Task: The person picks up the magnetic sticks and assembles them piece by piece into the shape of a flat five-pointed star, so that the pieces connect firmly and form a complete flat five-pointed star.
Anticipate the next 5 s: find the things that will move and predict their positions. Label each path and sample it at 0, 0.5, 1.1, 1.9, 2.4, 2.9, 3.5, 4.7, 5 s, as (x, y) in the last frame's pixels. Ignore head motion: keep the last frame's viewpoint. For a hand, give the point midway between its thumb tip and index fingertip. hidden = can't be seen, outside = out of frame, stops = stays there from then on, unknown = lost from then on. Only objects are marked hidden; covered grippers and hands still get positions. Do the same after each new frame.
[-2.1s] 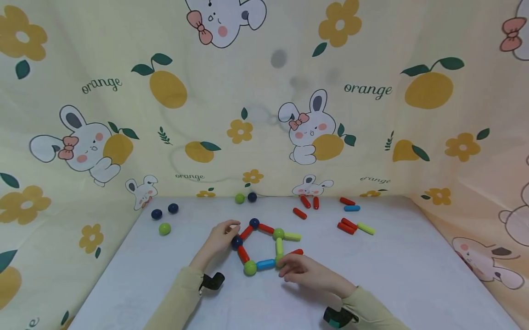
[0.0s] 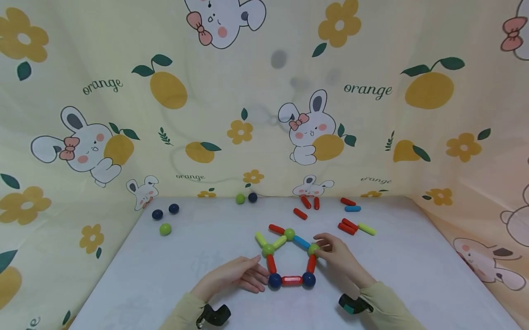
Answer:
green magnetic ball: (165, 229) (165, 229) (165, 229) (166, 229) (169, 229) (184, 227) (226, 231) (248, 232) (248, 232)
left hand: (269, 266) (229, 237) (170, 208) (171, 216) (177, 225) (193, 224) (231, 225) (254, 226) (253, 225)

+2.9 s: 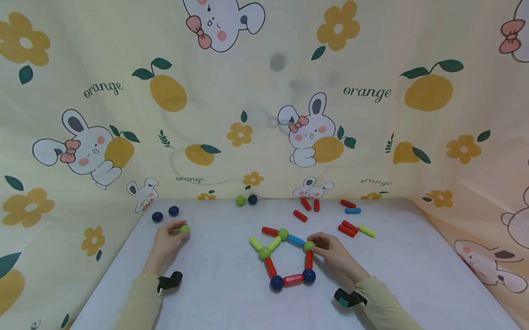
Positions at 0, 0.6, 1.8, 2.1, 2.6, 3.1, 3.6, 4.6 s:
green magnetic ball: (184, 229) (226, 233) (248, 234) (248, 234) (253, 231) stops
left hand: (192, 226) (231, 227) (254, 228) (253, 227) (256, 226) stops
right hand: (313, 243) (313, 243) (313, 242) (313, 242) (312, 241) (301, 222) (282, 218) (274, 228)

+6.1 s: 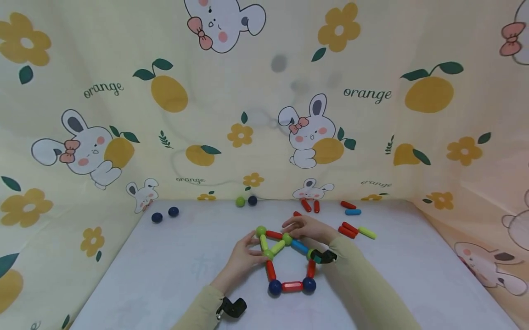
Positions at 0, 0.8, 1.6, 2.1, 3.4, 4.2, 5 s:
magnetic stick and ball pentagon frame: (290, 263) (274, 270) (265, 265) (260, 263) stops
green magnetic ball: (261, 231) (276, 229) (265, 225) (259, 222) stops
red magnetic stick: (346, 232) (346, 232) (345, 232) (339, 238) (288, 241) stops
left hand: (267, 243) (266, 243) (258, 244) (253, 241) stops
right hand: (291, 230) (305, 241) (349, 229) (341, 237) (291, 240) (339, 231) (363, 232)

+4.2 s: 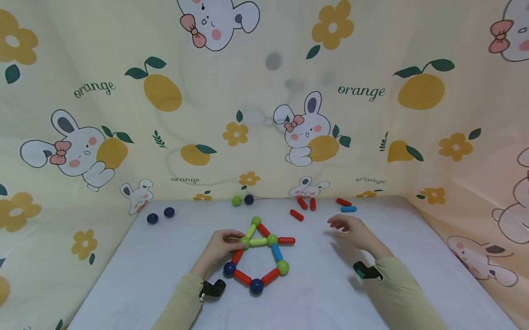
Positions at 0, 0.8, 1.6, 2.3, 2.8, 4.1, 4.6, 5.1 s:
red magnetic stick: hidden (346, 224) (339, 226) (331, 231) (311, 246) (295, 259) stops
right hand: (335, 228) (359, 229) (343, 226) (335, 231) (314, 246) (298, 254) (299, 253) (307, 253)

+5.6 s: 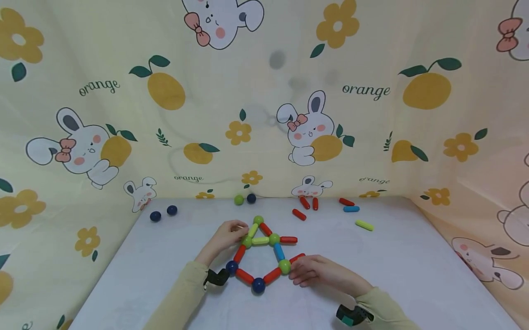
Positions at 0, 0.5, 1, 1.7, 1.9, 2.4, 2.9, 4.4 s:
magnetic stick and ball pentagon frame: (259, 261) (265, 266) (269, 267) (269, 267) (269, 268) (273, 261) (280, 255) (289, 255)
green magnetic ball: (258, 221) (246, 229) (240, 238) (239, 240) (239, 239) (236, 244) (238, 252) (259, 281)
red magnetic stick: (288, 239) (282, 237) (277, 235) (275, 235) (275, 235) (270, 228) (264, 226) (260, 240)
red magnetic stick: (297, 258) (298, 251) (296, 245) (294, 243) (294, 243) (290, 232) (282, 224) (272, 227)
left hand: (253, 227) (247, 226) (244, 233) (241, 234) (241, 235) (239, 240) (244, 250) (261, 276)
right hand: (300, 265) (305, 253) (308, 242) (301, 277) (297, 279) (306, 265) (312, 249) (316, 234)

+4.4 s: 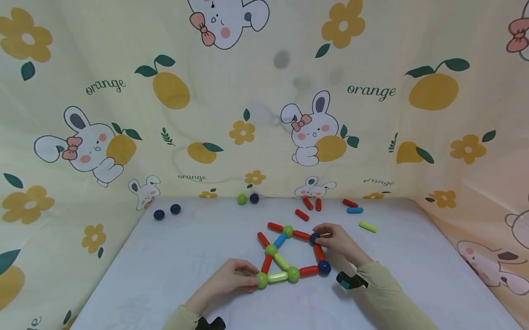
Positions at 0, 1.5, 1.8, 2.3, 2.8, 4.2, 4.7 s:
green magnetic ball: (242, 199) (242, 199) (245, 202) (249, 210) (253, 224) (259, 228) (259, 228)
left hand: (263, 276) (248, 199) (252, 202) (256, 208) (258, 219) (262, 224) (262, 224)
right hand: (319, 235) (319, 236) (319, 236) (319, 235) (319, 236) (292, 219) (281, 224)

